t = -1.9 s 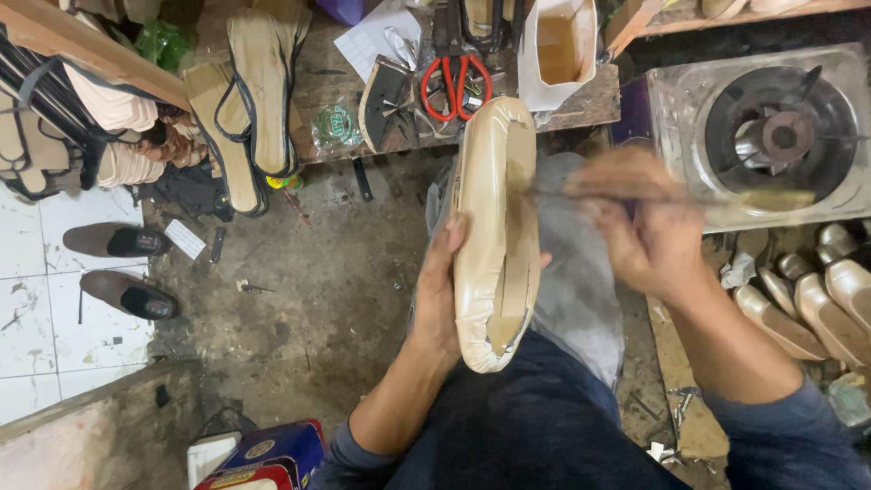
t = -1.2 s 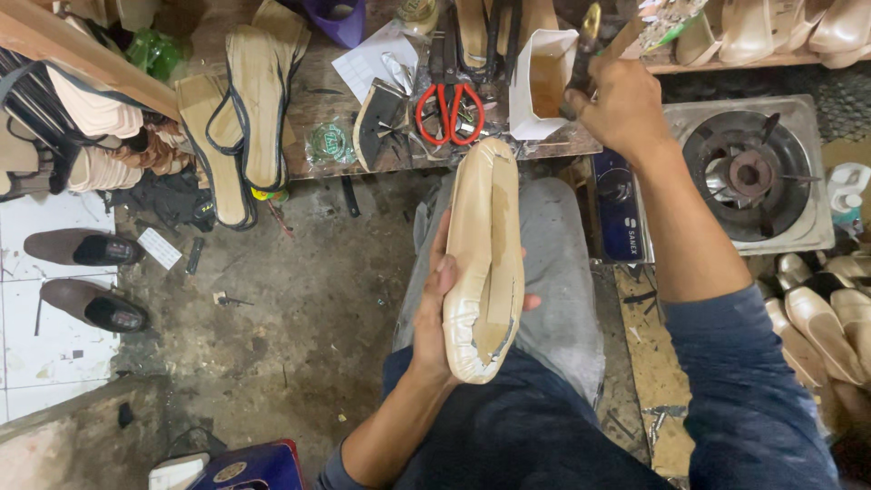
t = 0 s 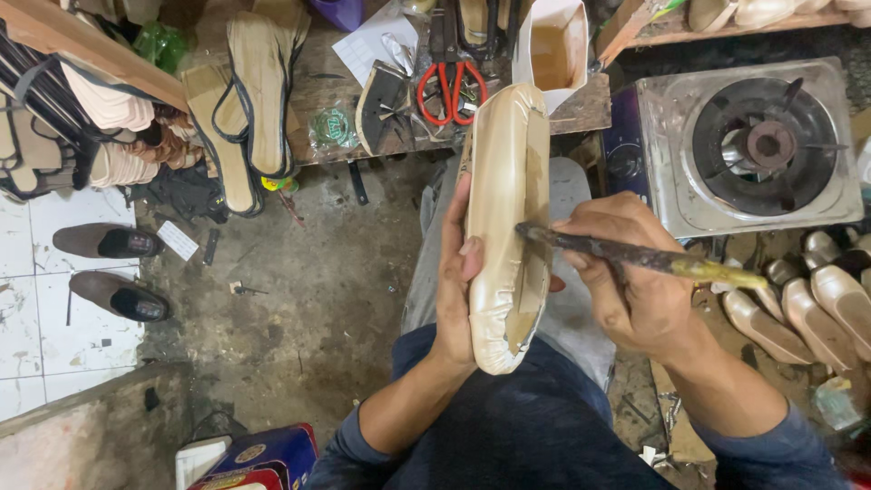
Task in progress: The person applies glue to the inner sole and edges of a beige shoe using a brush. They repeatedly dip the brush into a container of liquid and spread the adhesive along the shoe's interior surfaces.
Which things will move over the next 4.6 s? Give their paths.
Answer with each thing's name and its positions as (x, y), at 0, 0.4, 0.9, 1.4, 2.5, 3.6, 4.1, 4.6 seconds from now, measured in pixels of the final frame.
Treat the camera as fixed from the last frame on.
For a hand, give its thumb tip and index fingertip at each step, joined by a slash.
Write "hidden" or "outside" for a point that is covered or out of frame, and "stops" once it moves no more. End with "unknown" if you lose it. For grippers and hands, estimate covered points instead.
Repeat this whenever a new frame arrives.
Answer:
beige shoe without outsole: (510, 229) (507, 227) (505, 227) (504, 227) (505, 228) (504, 223) (580, 253) (552, 240)
glue brush with yellow-tipped handle: (640, 256) (615, 330) (603, 343) (602, 349) (596, 205) (584, 265) (667, 134) (677, 125)
left hand: (465, 249)/(470, 178) (467, 239)/(470, 176) (468, 229)/(472, 175) (469, 224)/(475, 174) (474, 225)/(477, 174) (470, 214)/(477, 164) (482, 265)/(555, 194) (569, 326)/(476, 208)
right hand: (566, 258)/(565, 231) (552, 283)/(552, 264) (545, 305)/(538, 268) (544, 329)/(531, 290) (553, 272)/(544, 253) (553, 264)/(548, 238) (673, 125)/(632, 91) (657, 123)/(646, 120)

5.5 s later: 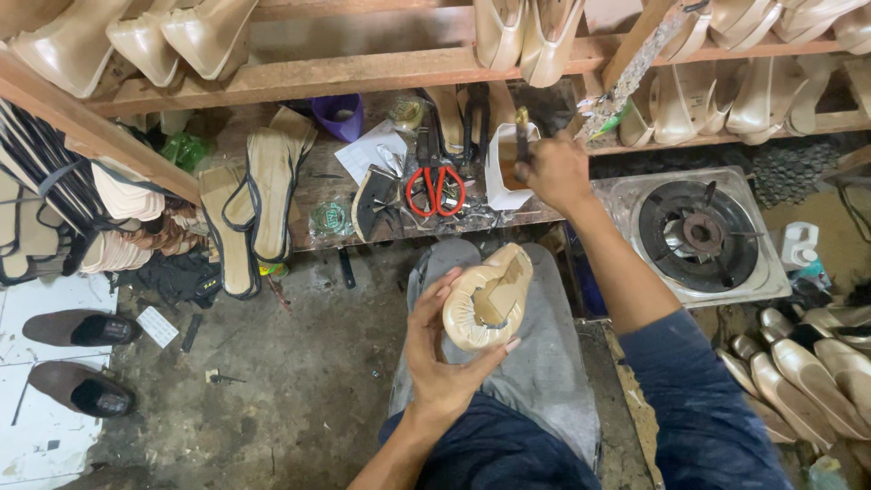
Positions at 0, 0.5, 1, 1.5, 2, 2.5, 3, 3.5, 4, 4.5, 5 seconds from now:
beige shoe without outsole: (490, 298) (490, 273) (499, 268) (503, 272) (509, 279) (511, 282) (514, 285) (516, 290) (517, 308) (514, 314) (520, 320)
glue brush with yellow-tipped handle: (523, 142) (611, 177) (615, 285) (625, 317) (636, 346) (639, 351) (643, 367) (631, 397) (618, 390) (629, 398) (617, 403)
left hand: (512, 346)/(448, 290) (519, 319)/(457, 269) (528, 320)/(471, 284) (533, 329)/(476, 286) (538, 333)/(479, 287) (540, 336)/(481, 285) (540, 339)/(481, 282) (541, 346)/(483, 284) (537, 358)/(488, 276) (537, 367)/(490, 275) (543, 371)/(497, 278)
right hand: (519, 172)/(530, 163) (565, 209)/(564, 202) (548, 296)/(551, 275) (554, 307)/(554, 290) (553, 317)/(558, 304) (550, 317)/(557, 304) (549, 328)/(556, 316) (548, 352)/(547, 320) (553, 359)/(548, 315) (540, 357)/(542, 321) (554, 358)/(543, 319)

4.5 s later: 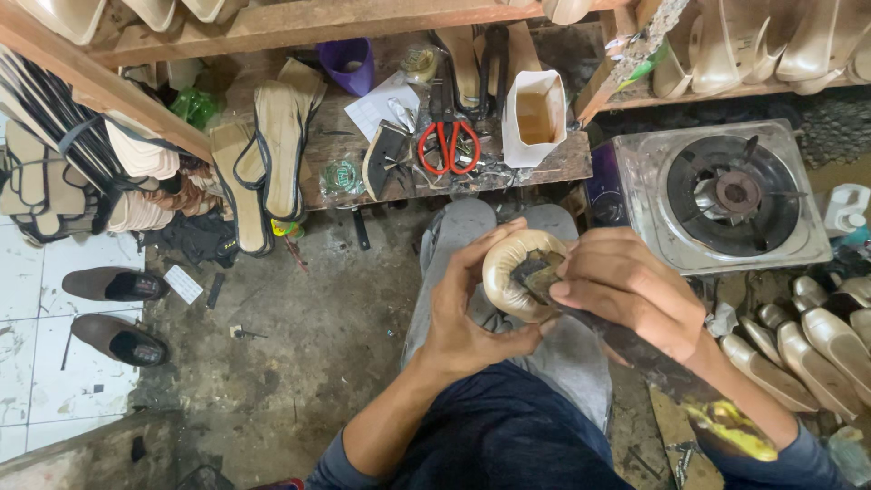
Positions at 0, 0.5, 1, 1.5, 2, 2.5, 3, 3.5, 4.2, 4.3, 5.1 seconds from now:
beige shoe without outsole: (527, 274) (533, 280) (533, 283) (532, 285) (528, 288) (517, 304) (515, 312) (516, 317) stops
glue brush with yellow-tipped handle: (642, 359) (630, 364) (628, 359) (637, 367) (631, 368) (631, 331) (607, 364) (618, 358) (584, 378) (597, 376) (585, 368)
left hand: (549, 328)/(502, 233) (555, 332)/(510, 236) (554, 333)/(511, 235) (551, 335)/(511, 234) (544, 337)/(507, 228) (489, 312)/(481, 229) (484, 312)/(488, 226) (485, 303)/(492, 225) (475, 299)/(488, 220) stops
right hand: (551, 317)/(554, 279) (565, 318)/(556, 277) (565, 311)/(562, 269) (567, 327)/(559, 282) (554, 326)/(555, 285) (565, 289)/(567, 252) (553, 308)/(551, 269) (556, 324)/(553, 267) (556, 329)/(542, 290) (556, 323)/(545, 284) (550, 324)/(538, 286)

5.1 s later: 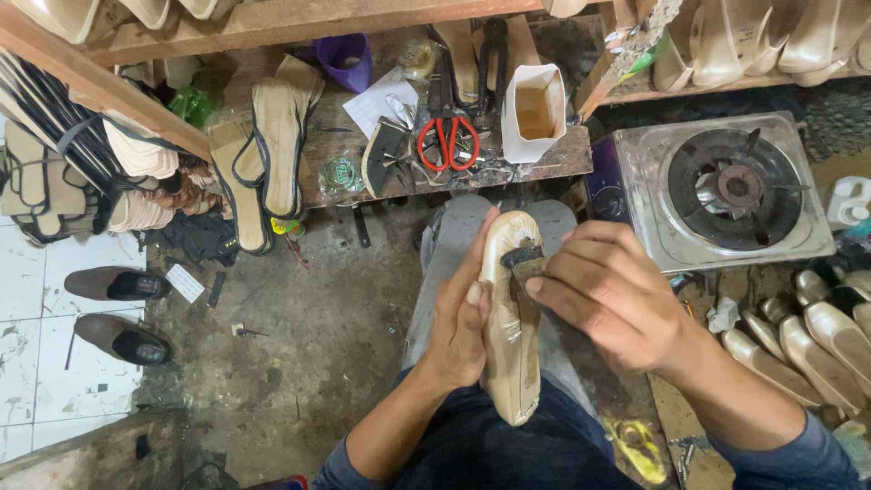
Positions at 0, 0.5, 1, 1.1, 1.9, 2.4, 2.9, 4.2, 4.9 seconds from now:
beige shoe without outsole: (512, 317) (508, 316) (477, 318) (478, 319) (481, 324) (490, 312) (475, 285) (487, 304) (496, 305)
glue brush with yellow-tipped handle: (585, 365) (594, 361) (631, 205) (588, 210) (551, 233) (566, 201) (607, 195) (595, 91) (616, 255)
left hand: (471, 291)/(487, 213) (468, 284)/(490, 215) (429, 270)/(520, 256) (435, 268)/(524, 259) (445, 272)/(528, 270) (455, 268)/(522, 254) (399, 239)/(478, 197) (432, 253)/(471, 228) (458, 275)/(472, 206)
right hand: (551, 320)/(538, 283) (550, 326)/(532, 285) (605, 220)/(585, 163) (584, 234)/(544, 165) (545, 264)/(498, 191) (543, 240)/(526, 146) (552, 238)/(615, 143) (570, 127)/(579, 126) (546, 248)/(551, 222)

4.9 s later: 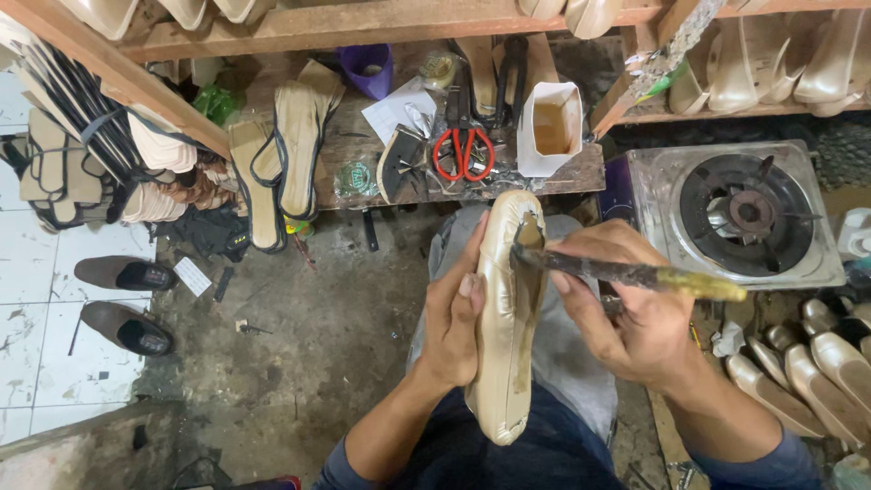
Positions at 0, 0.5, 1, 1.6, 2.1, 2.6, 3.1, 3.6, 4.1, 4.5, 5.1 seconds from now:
beige shoe without outsole: (506, 317) (506, 325) (509, 331) (507, 332) (506, 333) (504, 334) (503, 334) (506, 335) stops
glue brush with yellow-tipped handle: (629, 274) (636, 298) (626, 314) (620, 349) (604, 363) (588, 354) (588, 381) (575, 411) (593, 320) (617, 216) (604, 319)
left hand: (471, 285)/(486, 217) (476, 294)/(490, 223) (476, 292)/(499, 224) (477, 284)/(500, 224) (473, 277)/(500, 221) (469, 270)/(500, 221) (469, 257)/(500, 222) (472, 258)/(507, 230) (476, 264)/(509, 223) (494, 283)/(519, 227) (473, 272)/(507, 230)
right hand: (559, 263)/(566, 237) (566, 262)/(567, 243) (575, 275)/(572, 241) (565, 310)/(557, 262) (569, 323)/(549, 277) (562, 328)/(543, 284) (551, 341)/(532, 308) (550, 359)/(530, 328) (556, 343)/(540, 321) (576, 272)/(575, 261) (558, 279)/(550, 264)

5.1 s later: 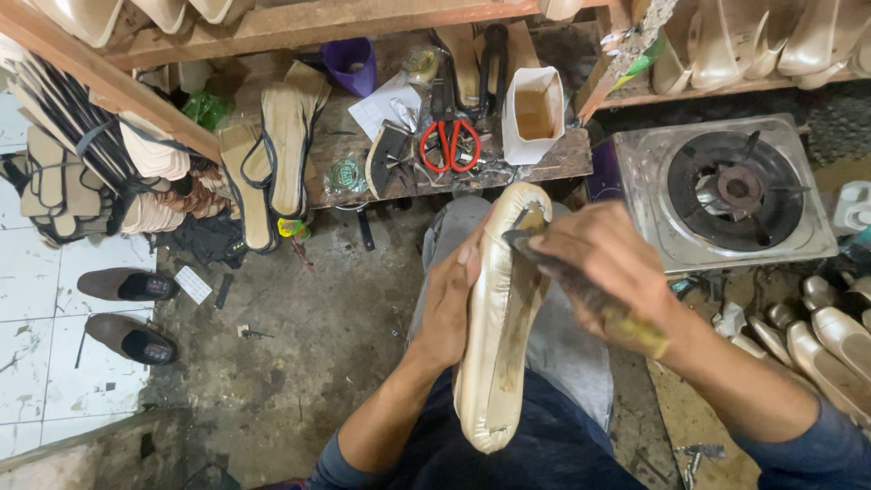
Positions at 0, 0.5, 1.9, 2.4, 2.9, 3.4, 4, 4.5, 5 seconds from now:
beige shoe without outsole: (502, 316) (493, 322) (493, 261) (496, 263) (499, 261) (497, 258) (500, 253) (496, 250) (502, 265)
glue brush with yellow-tipped handle: (587, 293) (565, 93) (597, 230) (616, 223) (601, 237) (585, 306) (590, 293) (585, 399) (630, 228)
left hand: (459, 257)/(495, 216) (435, 282)/(496, 238) (468, 256)/(476, 208) (471, 256)/(479, 210) (471, 258)/(479, 211) (467, 252)/(474, 210) (468, 245)/(478, 204) (465, 242)/(477, 201) (467, 262)/(489, 213)
right hand: (540, 256)/(531, 241) (555, 117)/(566, 109) (544, 234)/(542, 209) (548, 231)/(544, 207) (542, 239)/(536, 212) (544, 287)/(528, 260) (546, 292)/(532, 253) (540, 349)/(520, 310) (556, 260)/(556, 242)

